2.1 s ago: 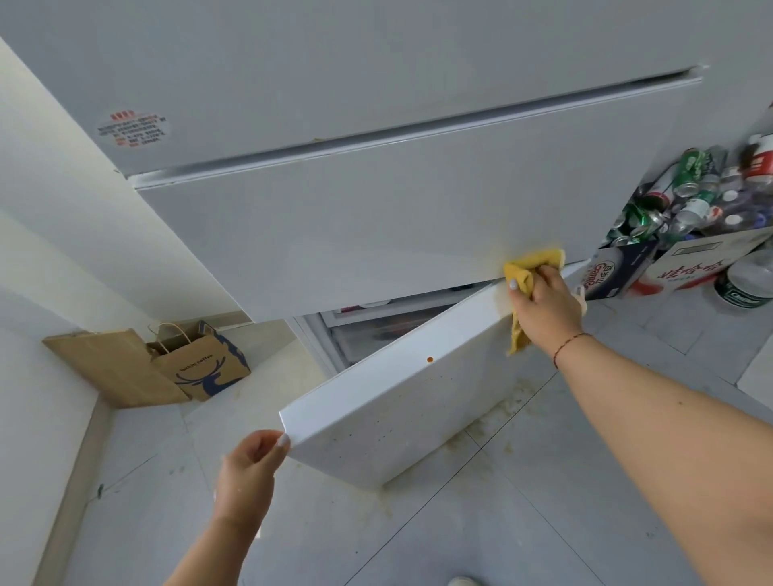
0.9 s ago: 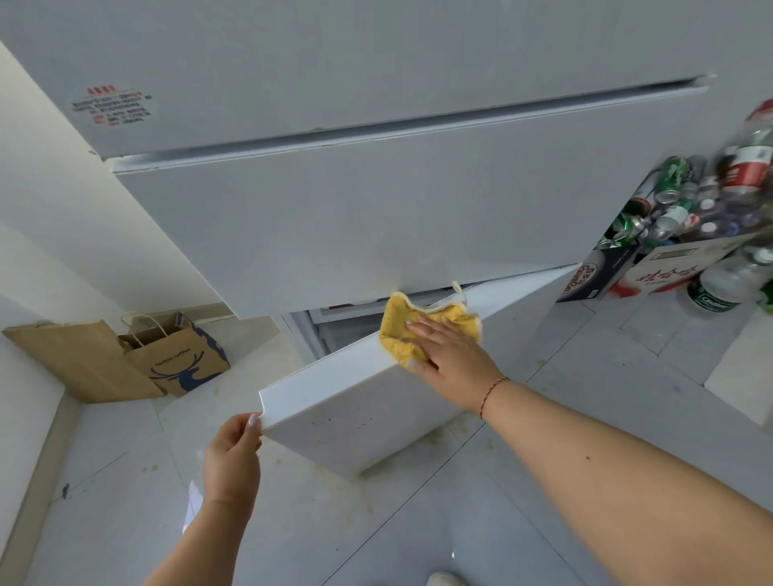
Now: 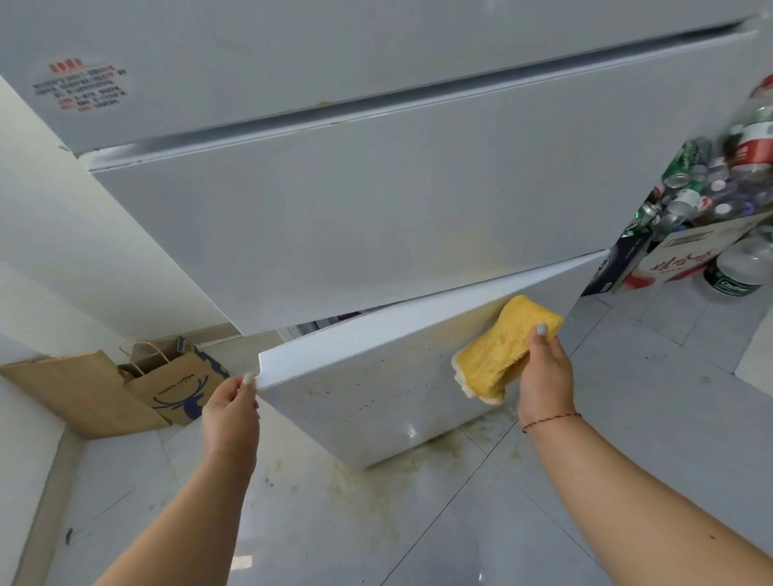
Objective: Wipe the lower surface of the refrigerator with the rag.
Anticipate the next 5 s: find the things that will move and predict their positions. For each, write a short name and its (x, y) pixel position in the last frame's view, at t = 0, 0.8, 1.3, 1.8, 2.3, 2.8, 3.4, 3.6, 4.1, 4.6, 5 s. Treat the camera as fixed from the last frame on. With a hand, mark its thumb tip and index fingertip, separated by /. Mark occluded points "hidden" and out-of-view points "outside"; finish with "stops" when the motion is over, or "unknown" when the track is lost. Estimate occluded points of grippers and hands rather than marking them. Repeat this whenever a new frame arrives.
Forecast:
yellow rag with white trim: (505, 347) (523, 344) (493, 332) (395, 329) (360, 358) (298, 357) (353, 343) (307, 354) (418, 326) (392, 335) (474, 310)
left hand: (247, 377)/(264, 391) (276, 367)/(260, 360) (305, 368)/(304, 357) (257, 376)/(258, 361) (234, 371)/(269, 355) (209, 373)/(249, 343) (234, 373)/(261, 366) (238, 380)/(255, 374) (306, 386)/(314, 377) (325, 385)/(330, 373) (360, 360)/(370, 361)
right hand: (539, 322)/(521, 320) (556, 328)/(539, 320) (515, 345)/(491, 302) (360, 355)/(379, 309) (343, 375)/(338, 356) (282, 388)/(267, 354) (332, 359)/(328, 334) (307, 372)/(281, 356) (393, 339)/(397, 317) (370, 353)/(364, 332) (446, 325)/(454, 298)

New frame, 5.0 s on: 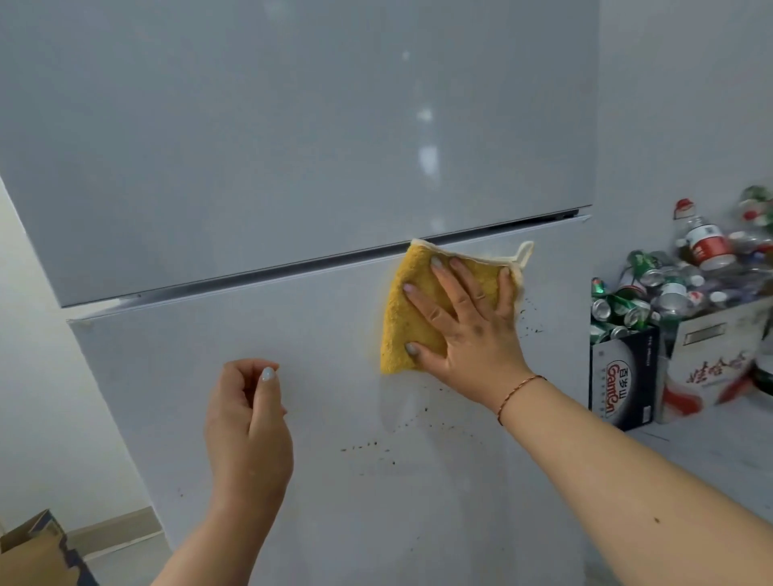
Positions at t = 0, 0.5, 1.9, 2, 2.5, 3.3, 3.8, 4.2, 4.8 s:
yellow rag with white trim: (444, 302) (491, 329) (489, 396) (495, 401) (298, 427) (371, 411) (224, 513) (345, 446) (261, 522)
left hand: (262, 373)/(279, 371) (321, 379)/(336, 379) (287, 465)/(300, 465) (283, 473)/(296, 475) (188, 519)/(208, 511) (170, 571)/(197, 577) (131, 582)/outside (131, 563)/(182, 538) (134, 553)/(177, 560)
right hand: (410, 341)/(411, 281) (454, 352)/(486, 304) (464, 421)/(476, 369) (469, 414)/(500, 368) (273, 460)/(265, 405) (341, 427)/(365, 380) (234, 533)/(187, 512) (324, 475)/(306, 428) (272, 533)/(227, 519)

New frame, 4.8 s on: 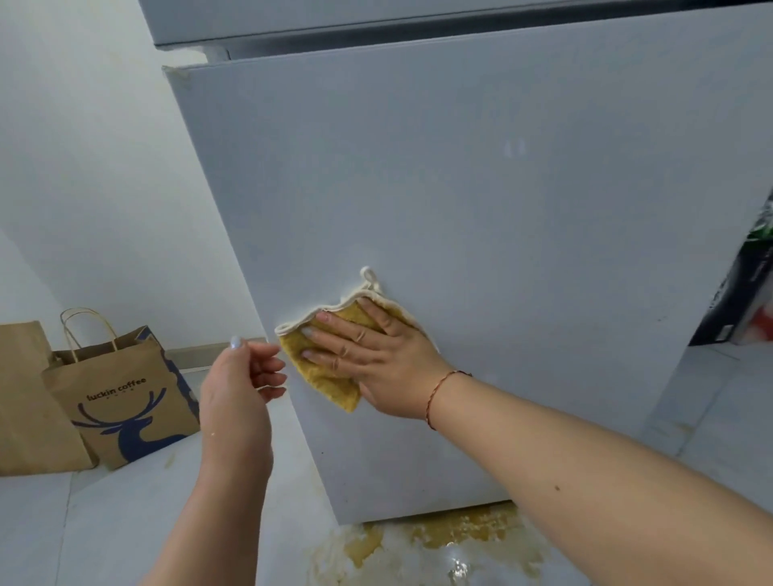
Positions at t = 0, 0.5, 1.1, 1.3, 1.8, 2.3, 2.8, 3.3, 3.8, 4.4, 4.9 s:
yellow rag with white trim: (345, 343) (604, 288) (549, 312) (620, 260) (616, 332) (706, 158) (658, 242) (437, 351) (476, 301) (446, 374) (588, 362)
left hand: (238, 342)/(278, 353) (399, 349)/(428, 374) (405, 358)/(431, 384) (419, 359)/(444, 385) (411, 362)/(438, 389) (499, 236)/(525, 264) (493, 232)/(519, 260) (367, 314)/(395, 337) (300, 337)/(334, 357) (325, 345)/(354, 372) (383, 364)/(407, 396)
right hand: (355, 354)/(314, 335) (566, 304)/(602, 253) (504, 336)/(554, 281) (576, 271)/(648, 221) (615, 314)/(671, 323) (654, 162)/(759, 94) (632, 231)/(707, 209) (450, 364)/(409, 343) (451, 315)/(470, 270) (452, 378)/(420, 362) (578, 376)/(597, 337)

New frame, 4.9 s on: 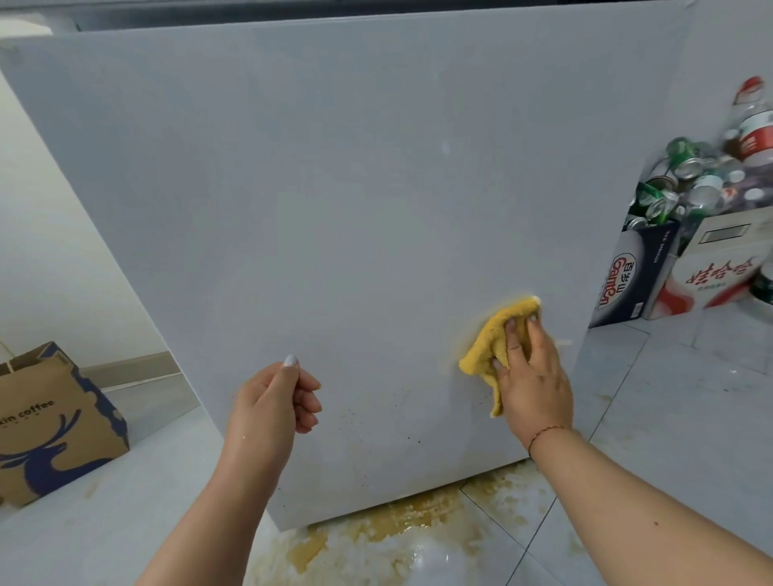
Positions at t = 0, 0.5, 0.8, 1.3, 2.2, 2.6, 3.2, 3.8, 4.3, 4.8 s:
yellow rag with white trim: (502, 343) (413, 435) (402, 439) (376, 480) (382, 495) (368, 493) (399, 490) (413, 346) (285, 332) (321, 405)
left hand: (291, 360)/(316, 390) (353, 423)/(367, 451) (349, 412)/(349, 419) (357, 418)/(365, 433) (356, 441)/(370, 450) (357, 453)/(330, 422) (356, 423)/(366, 441) (256, 401)/(271, 402) (132, 391)/(187, 374) (140, 389)/(193, 375)
right hand: (494, 358)/(509, 319) (440, 392)/(393, 417) (446, 377)/(387, 406) (353, 451)/(372, 430) (411, 419)/(421, 483) (396, 457)/(395, 421) (423, 436)/(392, 452) (431, 354)/(390, 324) (268, 370)/(251, 332) (327, 414)/(296, 399)

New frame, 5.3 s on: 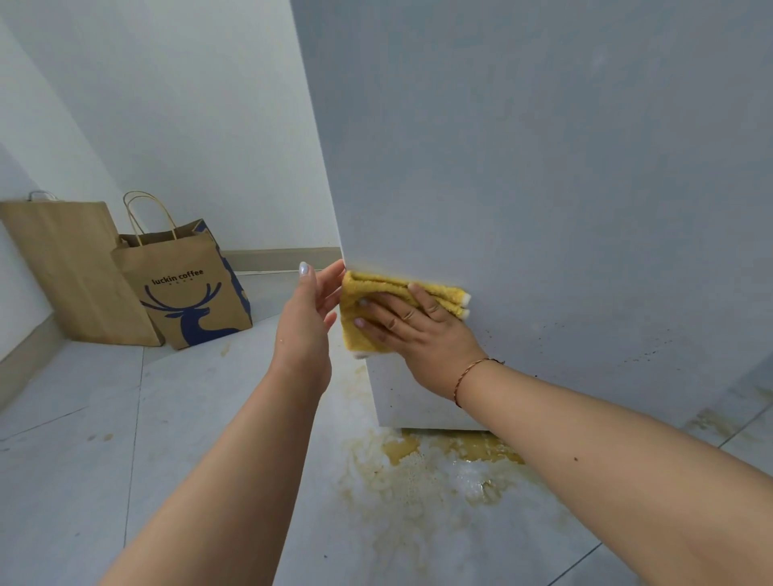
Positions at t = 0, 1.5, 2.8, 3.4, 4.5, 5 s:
yellow rag with white trim: (396, 311) (504, 339) (603, 362) (732, 346) (657, 372) (762, 327)
left hand: (306, 268)/(350, 266) (418, 370)/(440, 373) (475, 343)/(499, 367) (496, 349)/(523, 376) (646, 309)/(651, 282) (696, 344)/(703, 310)
right hand: (404, 334)/(360, 311) (492, 375)/(494, 331) (587, 338)/(606, 357) (718, 321)/(735, 345) (656, 354)/(663, 371) (752, 327)/(737, 329)

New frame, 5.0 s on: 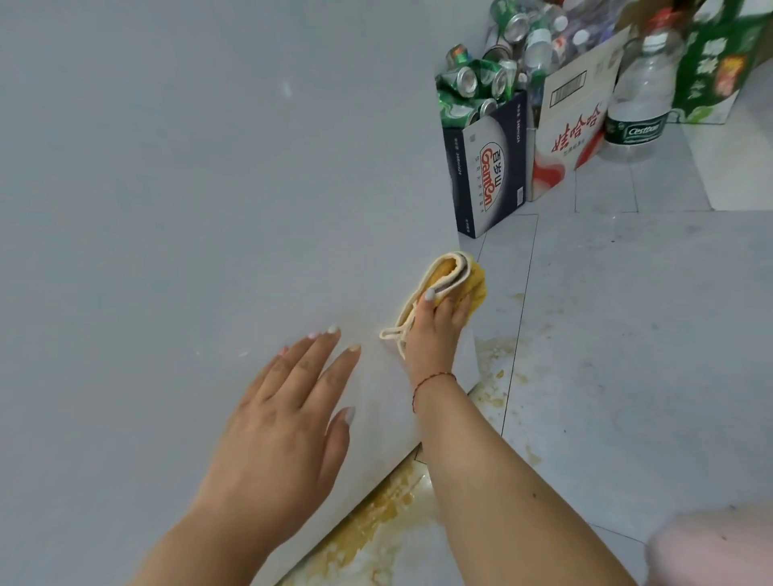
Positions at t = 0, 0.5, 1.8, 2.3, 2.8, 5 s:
yellow rag with white trim: (444, 292) (408, 343) (398, 341) (359, 442) (388, 375) (334, 491)
left hand: (346, 406)/(349, 354) (353, 419)/(350, 375) (220, 566)/(231, 512) outside outside/(263, 532) outside
right hand: (435, 301)/(437, 300) (383, 358)/(406, 346) (375, 363)/(399, 323) (355, 423)/(353, 436) (380, 372)/(406, 364) (336, 453)/(313, 468)

